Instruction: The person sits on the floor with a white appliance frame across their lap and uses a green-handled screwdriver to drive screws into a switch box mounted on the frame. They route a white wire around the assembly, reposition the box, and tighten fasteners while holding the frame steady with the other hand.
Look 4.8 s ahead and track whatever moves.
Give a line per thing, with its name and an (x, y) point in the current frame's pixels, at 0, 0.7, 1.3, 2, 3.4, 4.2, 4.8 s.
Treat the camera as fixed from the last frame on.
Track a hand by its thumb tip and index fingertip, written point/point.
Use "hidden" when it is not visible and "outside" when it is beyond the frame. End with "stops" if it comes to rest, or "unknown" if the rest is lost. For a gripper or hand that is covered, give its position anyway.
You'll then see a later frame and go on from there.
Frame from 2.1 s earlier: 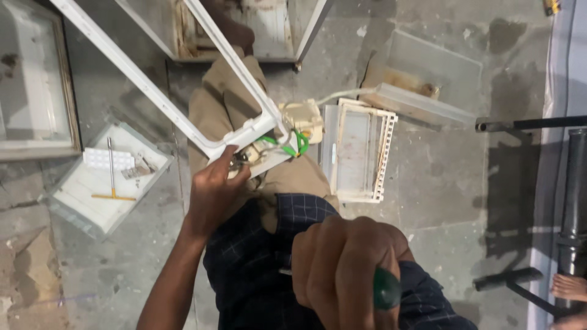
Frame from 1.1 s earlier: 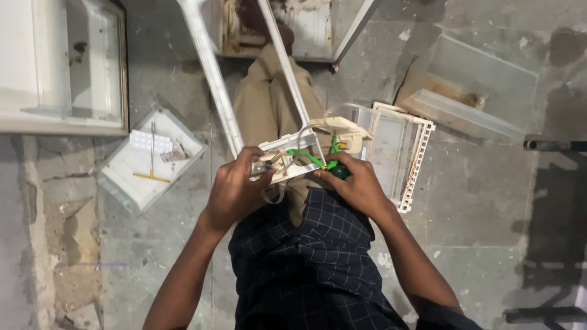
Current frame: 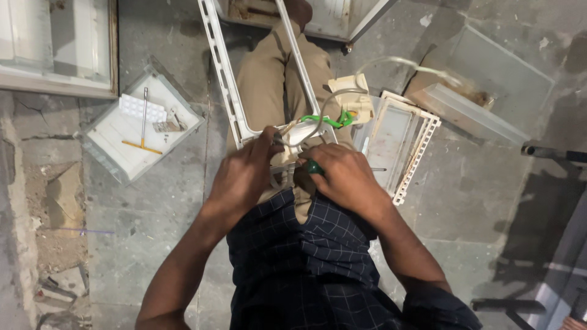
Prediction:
white plastic appliance frame with switch box: (271, 131) (267, 104) (265, 103) (264, 99) (268, 151) (272, 124) (284, 124)
green-handled screwdriver: (316, 168) (305, 130) (309, 127) (310, 129) (343, 128) (338, 133) (344, 141)
long white wire: (356, 82) (349, 45) (342, 51) (344, 50) (377, 137) (375, 107) (380, 158)
cream plastic cover with green wire: (351, 99) (348, 88) (348, 89) (347, 85) (355, 89) stops
left hand: (265, 158)/(273, 129) (271, 126)/(278, 111) (264, 122)/(270, 99) (267, 120)/(270, 96) (281, 170)/(276, 141) (277, 137)/(280, 117) (279, 153)/(280, 131)
right hand: (311, 168)/(303, 154) (294, 145)/(296, 140) (286, 139)/(294, 138) (289, 140)/(292, 137) (326, 132)/(322, 123) (331, 135)/(326, 130) (333, 141)/(332, 137)

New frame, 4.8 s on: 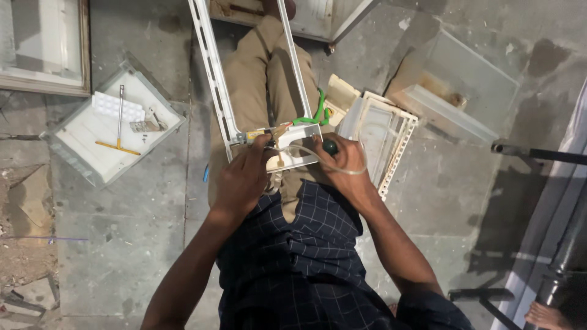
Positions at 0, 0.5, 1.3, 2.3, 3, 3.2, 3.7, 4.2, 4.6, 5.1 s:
green-handled screwdriver: (329, 147) (325, 137) (300, 152) (290, 145) (286, 145) (289, 141) (288, 141) (286, 147) (298, 137) (290, 152)
long white wire: (364, 163) (368, 157) (365, 167) (322, 129) (327, 124) (319, 112) (324, 109) (328, 125) (329, 128) (336, 140)
left hand: (266, 159)/(267, 137) (269, 158)/(271, 138) (227, 141)/(219, 136) (250, 159)/(246, 146) (248, 158)/(242, 145) (247, 155)/(244, 144) (248, 153)/(244, 143) (255, 161)/(245, 145) (257, 160)/(242, 146) (260, 168)/(242, 148)
right hand: (319, 146)/(318, 142) (300, 142)/(301, 115) (296, 158)/(278, 148) (280, 159)/(272, 150) (290, 154)/(272, 141) (294, 148)/(275, 142) (290, 153)/(275, 144) (281, 155)/(274, 144) (284, 156)/(282, 145) (282, 154)/(274, 150)

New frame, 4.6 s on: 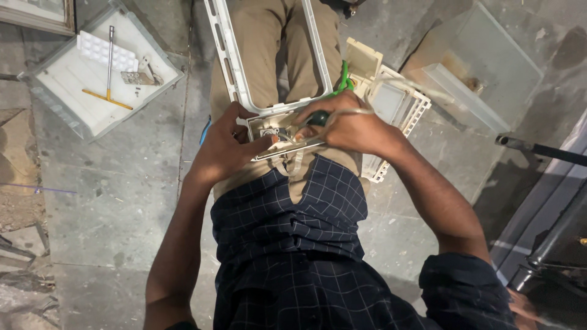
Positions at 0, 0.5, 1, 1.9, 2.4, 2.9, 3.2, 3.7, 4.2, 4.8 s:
green-handled screwdriver: (318, 118) (309, 135) (319, 132) (336, 122) (365, 146) (345, 147) (312, 149) (308, 147) (308, 149) (351, 144)
long white wire: (353, 112) (361, 127) (370, 123) (367, 114) (368, 103) (373, 109) (372, 107) (369, 102) (372, 100) (373, 96)
left hand: (271, 139)/(255, 122) (274, 149)/(256, 124) (277, 148)/(253, 123) (281, 142)/(259, 116) (277, 142)/(263, 120) (281, 141)/(263, 121) (281, 142)/(263, 115) (279, 141)/(274, 130) (279, 139)/(275, 139) (275, 142)/(277, 138)
right hand: (301, 138)/(299, 126) (300, 136)/(291, 131) (315, 134)/(301, 123) (325, 141)/(314, 117) (345, 142)/(338, 138) (324, 148)/(315, 139) (301, 145)/(300, 128) (299, 140)/(299, 129) (303, 145)/(299, 129) (325, 143)/(314, 129)

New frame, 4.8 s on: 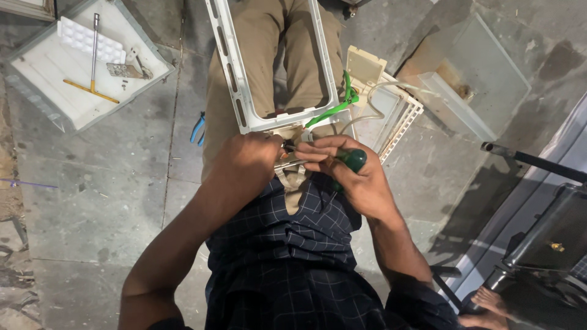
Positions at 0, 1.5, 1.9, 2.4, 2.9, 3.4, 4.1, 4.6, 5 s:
white plastic appliance frame with switch box: (292, 117) (304, 117) (301, 120) (301, 116) (301, 116) (300, 117) (295, 117) stops
green-handled screwdriver: (352, 161) (359, 174) (357, 169) (388, 160) (339, 155) (345, 142) (326, 134) (318, 132) (318, 131)
long white wire: (376, 115) (376, 118) (375, 115) (376, 108) (366, 80) (298, 85) (316, 101) (240, 112) (213, 173)
left hand: (274, 155)/(276, 150) (281, 142)/(285, 143) (295, 155)/(311, 145) (303, 154)/(322, 135) (309, 159)/(322, 145) (298, 158)/(314, 147) (290, 158)/(317, 151) (288, 162)/(306, 151) (290, 165)/(299, 152)
right hand: (325, 159)/(315, 144) (334, 171)/(339, 162) (328, 168)/(339, 160) (359, 152)/(370, 138) (325, 159)/(315, 146) (313, 154)/(304, 145) (325, 147)/(321, 140) (304, 146)/(304, 130) (315, 143)/(302, 130)

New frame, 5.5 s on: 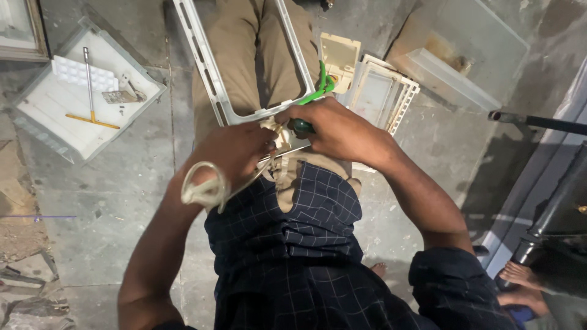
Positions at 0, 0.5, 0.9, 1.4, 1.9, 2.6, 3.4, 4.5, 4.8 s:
green-handled screwdriver: (302, 126) (307, 124) (310, 122) (314, 119) (303, 114) (299, 107) (305, 105) (298, 115) (293, 112)
long white wire: (204, 179) (176, 160) (165, 145) (177, 131) (172, 122) (182, 92) (171, 87) (209, 95) (205, 92)
left hand: (266, 146)/(272, 141) (265, 150)/(264, 146) (254, 150)/(262, 146) (256, 149)/(261, 147) (254, 143)/(263, 140) (260, 130)/(269, 125) (258, 152)/(260, 134) (272, 141)/(270, 128) (271, 140)/(267, 133)
right hand: (307, 137)/(278, 119) (303, 132)/(278, 118) (301, 130)/(280, 117) (297, 131)/(293, 121) (288, 134)/(292, 121) (283, 122)/(290, 119) (283, 122)/(294, 117) (297, 128)/(290, 128) (296, 124)/(293, 123)

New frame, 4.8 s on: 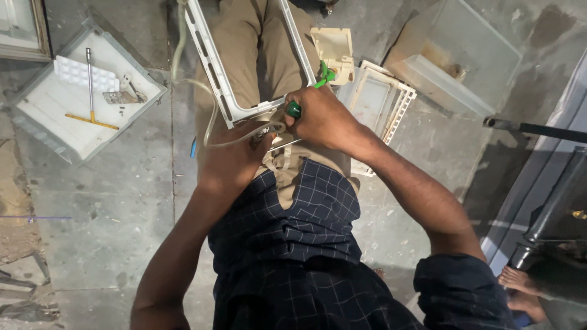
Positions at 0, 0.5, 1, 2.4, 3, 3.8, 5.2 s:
green-handled screwdriver: (293, 110) (298, 107) (299, 109) (291, 111) (321, 87) (317, 85) (353, 100)
long white wire: (206, 88) (224, 95) (225, 94) (222, 103) (212, 99) (181, 98) (179, 94)
left hand: (271, 137)/(267, 130) (260, 134)/(257, 131) (269, 136)/(247, 125) (268, 133)/(246, 125) (266, 130)/(271, 133) (284, 113)/(283, 103) (281, 106)/(286, 99)
right hand: (296, 122)/(293, 121) (294, 126)/(301, 120) (294, 126)/(300, 120) (296, 124)/(296, 123) (293, 108)/(318, 99) (287, 99)/(308, 96) (426, 72)/(397, 96)

